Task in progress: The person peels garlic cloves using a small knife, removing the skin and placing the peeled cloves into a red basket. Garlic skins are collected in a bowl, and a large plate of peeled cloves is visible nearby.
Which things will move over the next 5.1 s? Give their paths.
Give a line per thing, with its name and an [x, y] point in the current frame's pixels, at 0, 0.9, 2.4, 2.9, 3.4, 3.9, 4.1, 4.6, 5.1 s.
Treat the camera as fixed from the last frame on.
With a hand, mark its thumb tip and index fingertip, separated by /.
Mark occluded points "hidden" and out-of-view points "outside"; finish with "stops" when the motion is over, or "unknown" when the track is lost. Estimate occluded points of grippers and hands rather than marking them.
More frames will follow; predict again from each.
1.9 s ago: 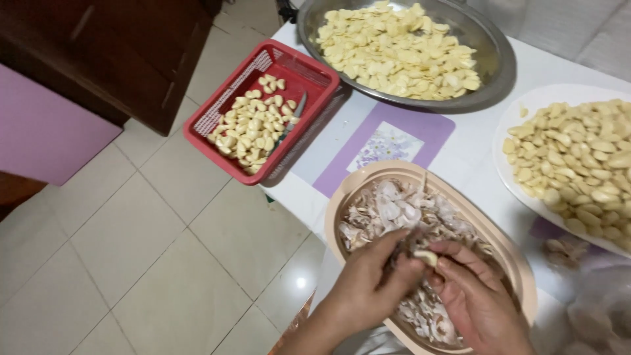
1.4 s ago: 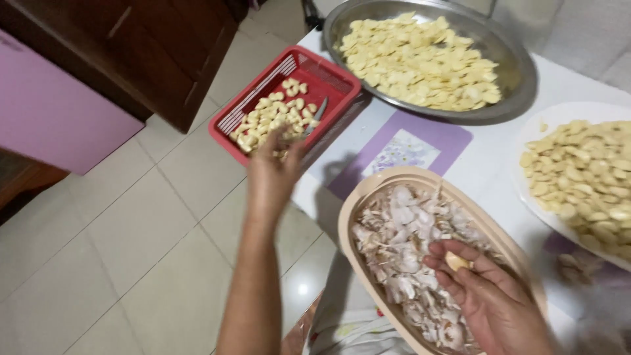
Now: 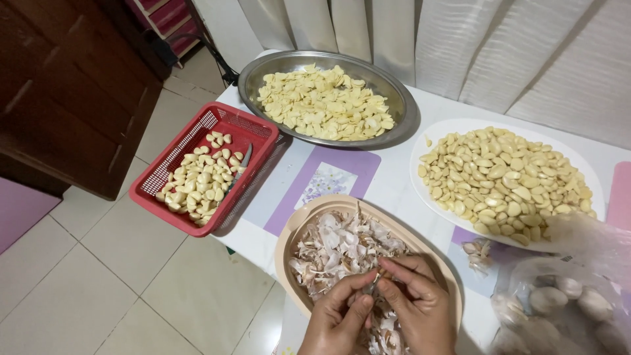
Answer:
small green-handled knife: [367, 288] [364, 285] [356, 284] [350, 288] [351, 280] [351, 280] [350, 278] [345, 277] [329, 262]
left hand: [370, 302]/[376, 278] [365, 301]/[369, 266] [356, 294]/[363, 265] [348, 299]/[356, 274] [355, 286]/[357, 267] [352, 280]/[362, 276] [350, 282]/[360, 271] [348, 283]/[357, 268] [330, 270]/[333, 245]

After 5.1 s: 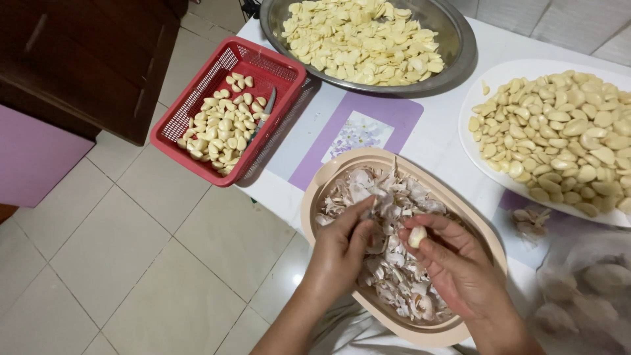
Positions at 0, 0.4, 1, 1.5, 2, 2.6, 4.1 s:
small green-handled knife: [369, 217] [393, 249] [406, 244] [372, 224] [396, 251] [401, 250] [382, 250]
left hand: [369, 225]/[373, 199] [400, 260]/[402, 223] [396, 261]/[409, 234] [373, 233]/[381, 210] [400, 266]/[406, 230] [391, 267]/[410, 232] [392, 254]/[402, 226]
right hand: [424, 246]/[417, 220] [425, 236]/[413, 210] [424, 242]/[413, 219] [422, 251]/[412, 222] [415, 256]/[417, 218] [413, 259]/[418, 223] [411, 257]/[408, 232]

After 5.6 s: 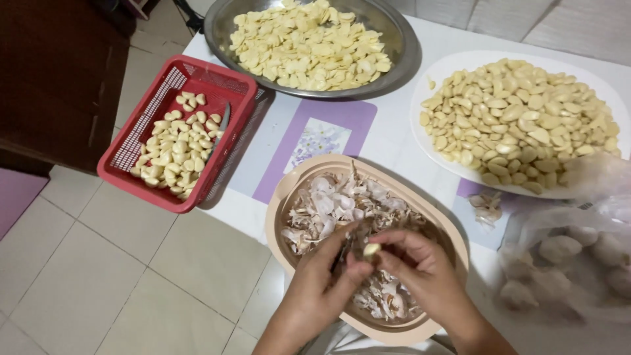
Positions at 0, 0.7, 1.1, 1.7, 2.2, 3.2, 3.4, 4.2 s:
small green-handled knife: [347, 248] [173, 164] [241, 192] [375, 248] [371, 239] [339, 246] [331, 244] [358, 261]
partial garlic bulb: [485, 207] [478, 200] [406, 250] [398, 243] [390, 245] [471, 200] [477, 220] [482, 213]
garlic clove: hidden hidden hidden hidden hidden [359, 243] [355, 238] [386, 244]
left hand: [371, 265]/[360, 223] [186, 162]/[165, 142] [388, 267]/[397, 225] [383, 259]/[380, 240] [388, 266]/[376, 247] [370, 254]/[365, 239] [355, 249]/[359, 231] [363, 267]/[366, 230]
right hand: [379, 262]/[372, 240] [484, 217]/[481, 196] [409, 272]/[404, 226] [410, 243]/[397, 229] [394, 247]/[388, 231] [468, 211]/[476, 198] [470, 224]/[473, 215] [390, 246]/[384, 223]

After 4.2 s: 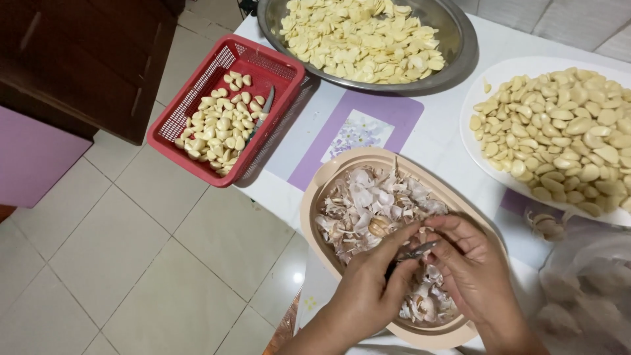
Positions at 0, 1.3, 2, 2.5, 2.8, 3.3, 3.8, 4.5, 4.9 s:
small green-handled knife: [404, 256] [407, 238] [410, 243] [409, 242] [400, 242] [407, 243] [379, 223] [407, 249] [408, 251]
garlic clove: [428, 244] [414, 228] [415, 231] [418, 234] [412, 233] [415, 239] [419, 234] stops
left hand: [410, 264]/[416, 226] [409, 249]/[413, 232] [409, 255]/[413, 229] [409, 255]/[413, 234] [400, 243]/[407, 235] [404, 253]/[412, 242] [379, 234]/[387, 214] [408, 262]/[419, 228] [407, 269]/[418, 228]
right hand: [432, 247]/[428, 223] [419, 249]/[423, 224] [429, 239]/[415, 220] [425, 246]/[423, 228] [426, 248]/[424, 228] [418, 252]/[416, 233] [430, 249]/[424, 226] [426, 254]/[433, 231] [429, 253]/[432, 227]

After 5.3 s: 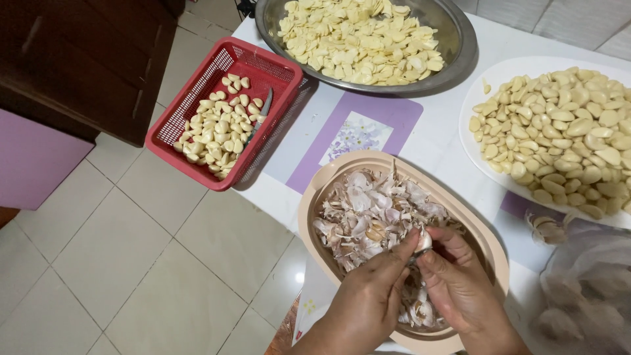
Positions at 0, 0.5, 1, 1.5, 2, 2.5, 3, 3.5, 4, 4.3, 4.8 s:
small green-handled knife: [413, 256] [404, 255] [399, 254] [395, 255] [390, 251] [401, 261] [412, 253] [389, 246] [386, 253] [397, 259] [391, 253]
garlic clove: [423, 241] [418, 241] [416, 244] [416, 244] [417, 245] [424, 236] [424, 237] [415, 246] [412, 252] [413, 246] [415, 247]
left hand: [394, 280]/[415, 234] [399, 270]/[412, 231] [395, 263]/[411, 235] [392, 257]/[410, 232] [389, 255]/[402, 229] [404, 273]/[409, 233] [397, 270]/[416, 242] [389, 254]/[404, 230] [393, 266]/[403, 238] [400, 274]/[413, 238] [399, 266]/[408, 231]
right hand: [427, 259]/[432, 235] [421, 259]/[425, 236] [427, 255]/[421, 233] [429, 253]/[420, 232] [426, 249]/[419, 232] [433, 238]/[428, 229] [432, 244]/[430, 230] [426, 249]/[419, 234] [421, 258]/[414, 231] [425, 258]/[422, 241] [426, 255]/[418, 237]

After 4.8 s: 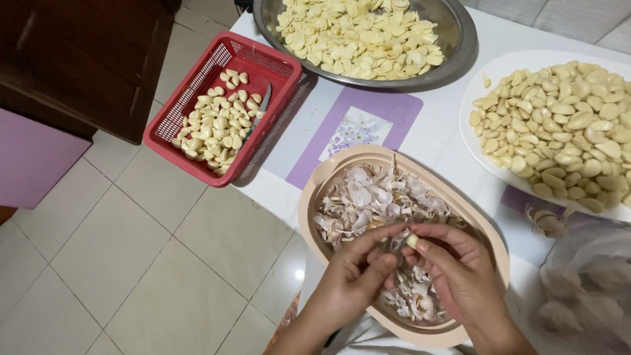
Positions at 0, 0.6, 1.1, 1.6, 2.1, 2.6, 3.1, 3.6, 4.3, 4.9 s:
small green-handled knife: [388, 247] [392, 248] [386, 242] [380, 245] [397, 253] [395, 255] [401, 250] [384, 245] [402, 263] [396, 257]
garlic clove: [412, 241] [418, 235] [419, 244] [417, 238] [421, 242] [420, 235] [423, 236] [422, 238] [430, 248] [424, 237]
left hand: [396, 259]/[405, 224] [390, 253]/[406, 232] [385, 254]/[396, 230] [382, 261]/[391, 227] [392, 268]/[409, 238] [398, 274]/[406, 229] [393, 267]/[410, 233] [385, 261]/[396, 233] [388, 279]/[418, 247] [402, 277]/[407, 228]
right hand: [423, 248]/[415, 230] [425, 249]/[423, 222] [426, 252]/[420, 216] [415, 254]/[428, 212] [416, 258]/[436, 222] [423, 253]/[430, 224] [419, 255]/[432, 233] [431, 250]/[439, 231] [426, 268]/[444, 225] [427, 259]/[434, 229]

